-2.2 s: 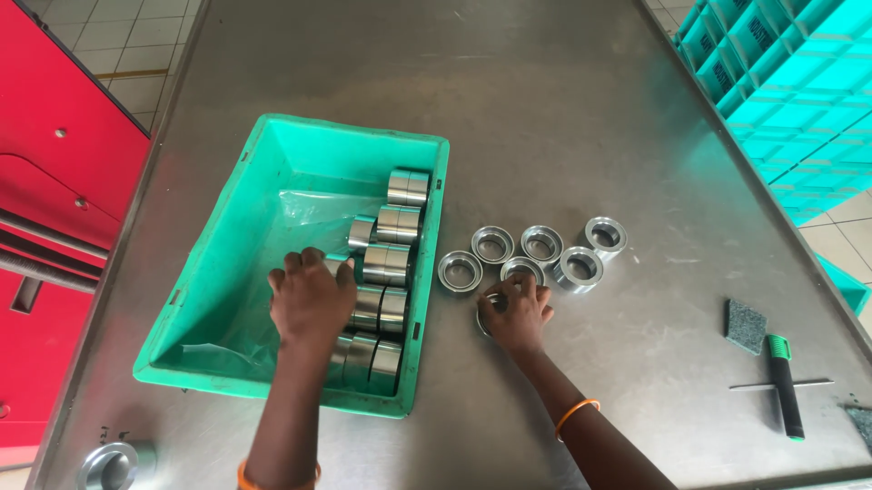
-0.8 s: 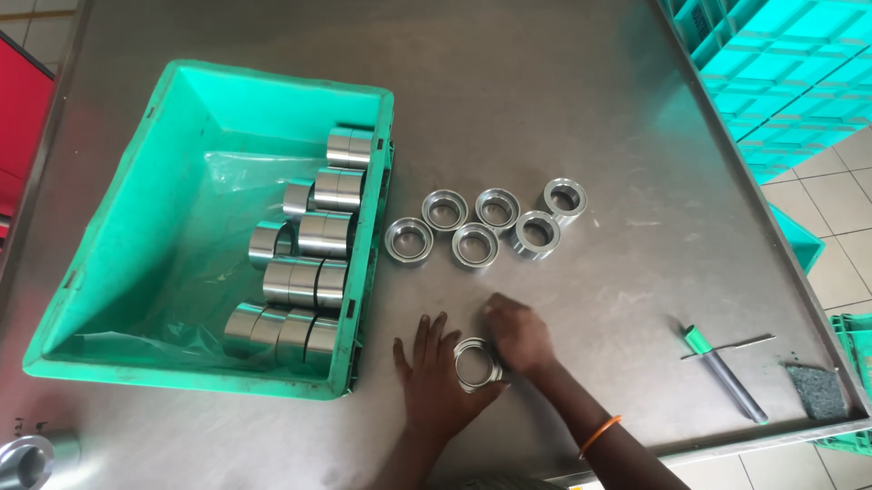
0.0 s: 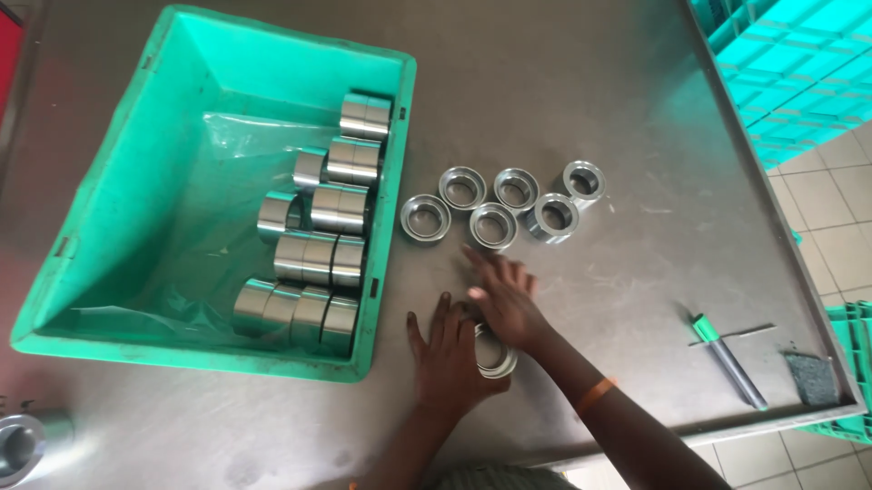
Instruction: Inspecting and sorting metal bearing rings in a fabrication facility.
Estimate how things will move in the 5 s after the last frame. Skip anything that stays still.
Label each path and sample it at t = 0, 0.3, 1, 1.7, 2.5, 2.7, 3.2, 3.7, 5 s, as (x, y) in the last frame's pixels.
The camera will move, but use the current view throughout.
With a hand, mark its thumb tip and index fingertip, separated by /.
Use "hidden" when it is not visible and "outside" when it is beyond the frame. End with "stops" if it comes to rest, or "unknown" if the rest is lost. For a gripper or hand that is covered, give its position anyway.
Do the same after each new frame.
dark green scouring pad: hidden hidden (536, 295) (478, 296) (478, 309) (472, 301) (470, 303) hidden (564, 310)
left hand: (505, 380)/(475, 323) (501, 371)/(472, 318) (501, 371)/(472, 319) (501, 367)/(471, 311) (502, 366)/(469, 312) (501, 370)/(471, 314) (502, 369)/(472, 312) (499, 358)/(469, 305) (519, 363)/(496, 298)
right hand: (474, 298)/(475, 254) (483, 298)/(474, 269) (526, 251)/(512, 255) (476, 309)/(469, 279) (481, 314)/(464, 291) (471, 294)/(461, 282) (467, 300)/(460, 282) (464, 299)/(453, 263) (620, 332)/(628, 313)

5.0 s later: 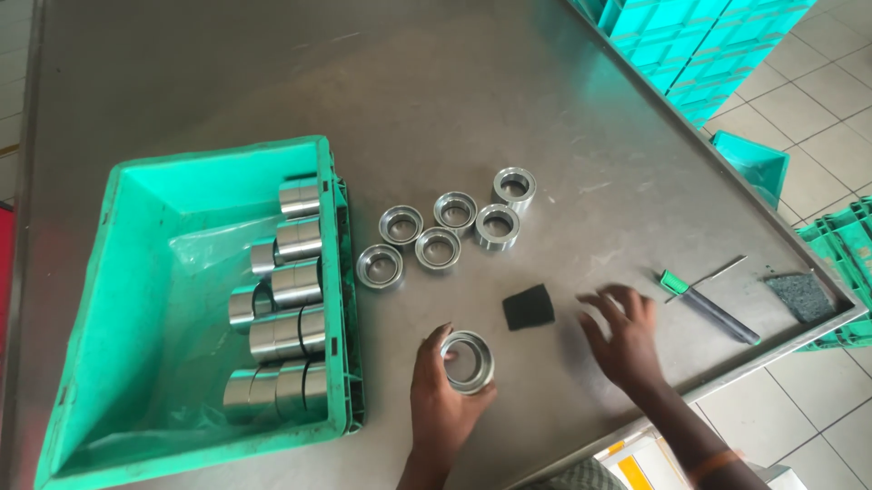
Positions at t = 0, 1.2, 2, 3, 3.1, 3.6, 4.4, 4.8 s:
steel bearing ring: (465, 362) (482, 275) (488, 220) (337, 184) (267, 180) (256, 192) (244, 204) (244, 204)
steel bearing ring: (380, 267) (380, 267) (426, 244) (172, 318) (186, 342) (212, 349) stops
steel bearing ring: (437, 249) (437, 249) hidden (168, 319) (179, 347) (169, 350) (190, 340) (209, 337)
steel bearing ring: (496, 226) (496, 226) hidden (332, 196) (275, 195) (271, 198) stops
steel bearing ring: (512, 188) (512, 188) (512, 188) (512, 188) (512, 188) (512, 188) (521, 196) (496, 198)
left hand: (488, 378)/(445, 326) (502, 304)/(454, 251) (444, 269)/(437, 256) (213, 305)/(183, 309) (222, 319)/(198, 336) (235, 329)/(217, 345) (241, 324)/(228, 336) (247, 312)/(243, 326)
right hand: (578, 318)/(578, 298) (500, 315)/(491, 296) (481, 254)/(484, 242) (340, 223)/(317, 166) (293, 220)/(242, 173) (299, 210)/(300, 195) (512, 229)/(520, 198) (484, 214)/(497, 202)

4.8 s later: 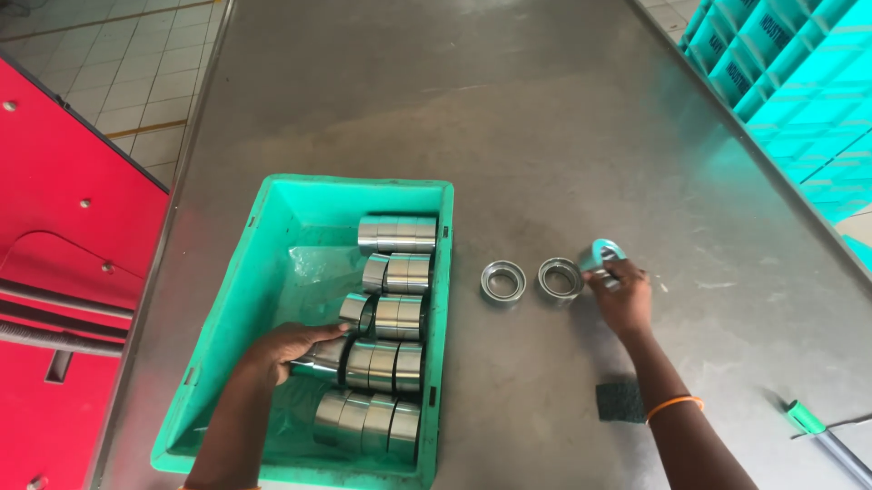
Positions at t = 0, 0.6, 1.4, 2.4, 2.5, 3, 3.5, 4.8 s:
steel bearing ring: (308, 354) (327, 353) (368, 357) (333, 352) (333, 353) (321, 350) (321, 350) hidden
steel bearing ring: (330, 358) (324, 355) (285, 371) (285, 371) (285, 371) (285, 371) (285, 371) hidden
steel bearing ring: (503, 283) (503, 283) (503, 283) (503, 283) (503, 283) (495, 272) (348, 271) hidden
steel bearing ring: (559, 279) (548, 275) hidden (315, 269) (315, 269) (315, 269) (315, 269) hidden
steel bearing ring: (602, 263) (560, 260) hidden hidden hidden (353, 301) (347, 310) hidden
left hand: (346, 327)/(334, 335) (351, 326)/(312, 327) (389, 293)/(389, 298) (356, 345)/(327, 346) (356, 342)/(326, 346) (360, 287)/(342, 294) (333, 318)/(317, 320) (489, 389)/(486, 370)
right hand: (585, 276)/(601, 267) (542, 288)/(556, 269) (344, 288)/(313, 276) (344, 329)/(343, 313) (343, 323)/(333, 307) (493, 302)/(497, 282) (353, 293)/(343, 264) (802, 408)/(804, 357)

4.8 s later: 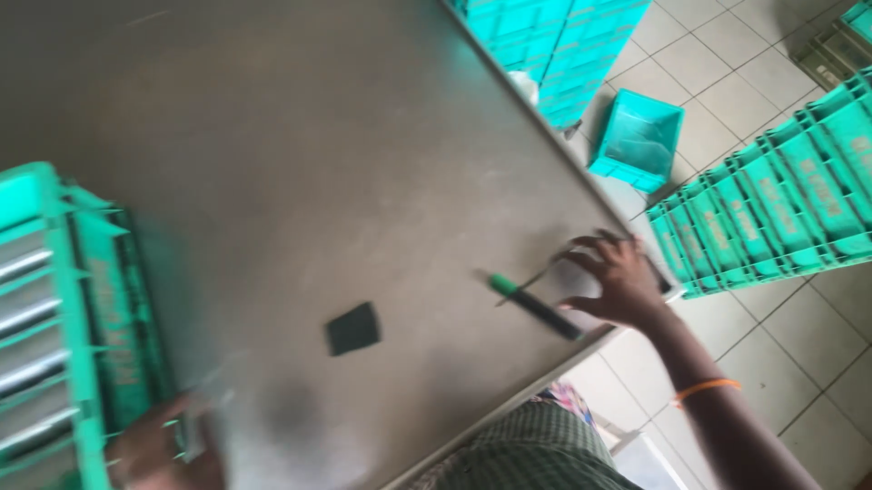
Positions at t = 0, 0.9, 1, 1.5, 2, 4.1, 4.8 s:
turquoise crate of plastic-wrapped rings: hidden hidden hidden outside outside outside (528, 66)
left hand: (256, 388)/(241, 372) (563, 243)/(556, 226) (578, 241)/(571, 223) (575, 282)/(550, 259) unknown
right hand: (562, 305)/(559, 258) (584, 334)/(578, 322) (589, 332)/(581, 320) (759, 226)/(748, 211) (808, 121)/(802, 116) unknown

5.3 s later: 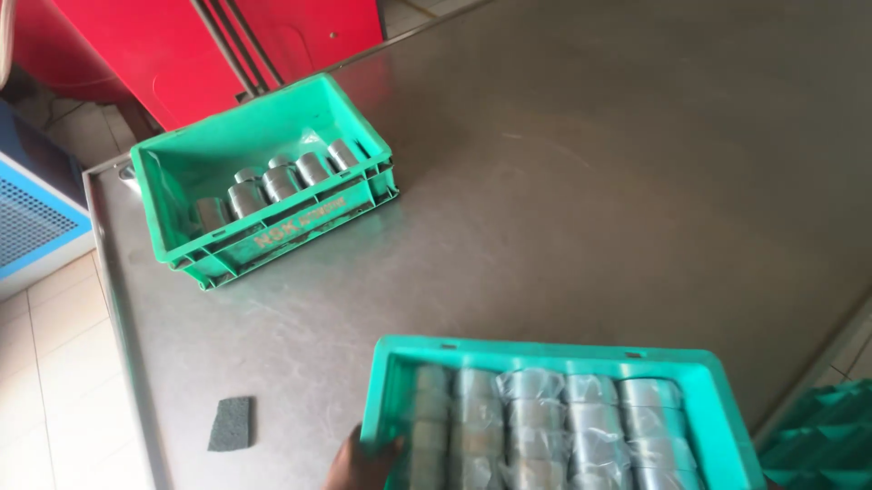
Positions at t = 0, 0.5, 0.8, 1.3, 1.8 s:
turquoise crate of plastic-wrapped rings: (552, 442) (569, 337) (574, 306) (592, 313) (601, 295)
left hand: (394, 442)/(385, 422) (494, 216)/(475, 206) (549, 249)/(527, 205) (586, 383)/(493, 339) (596, 371)/(509, 317)

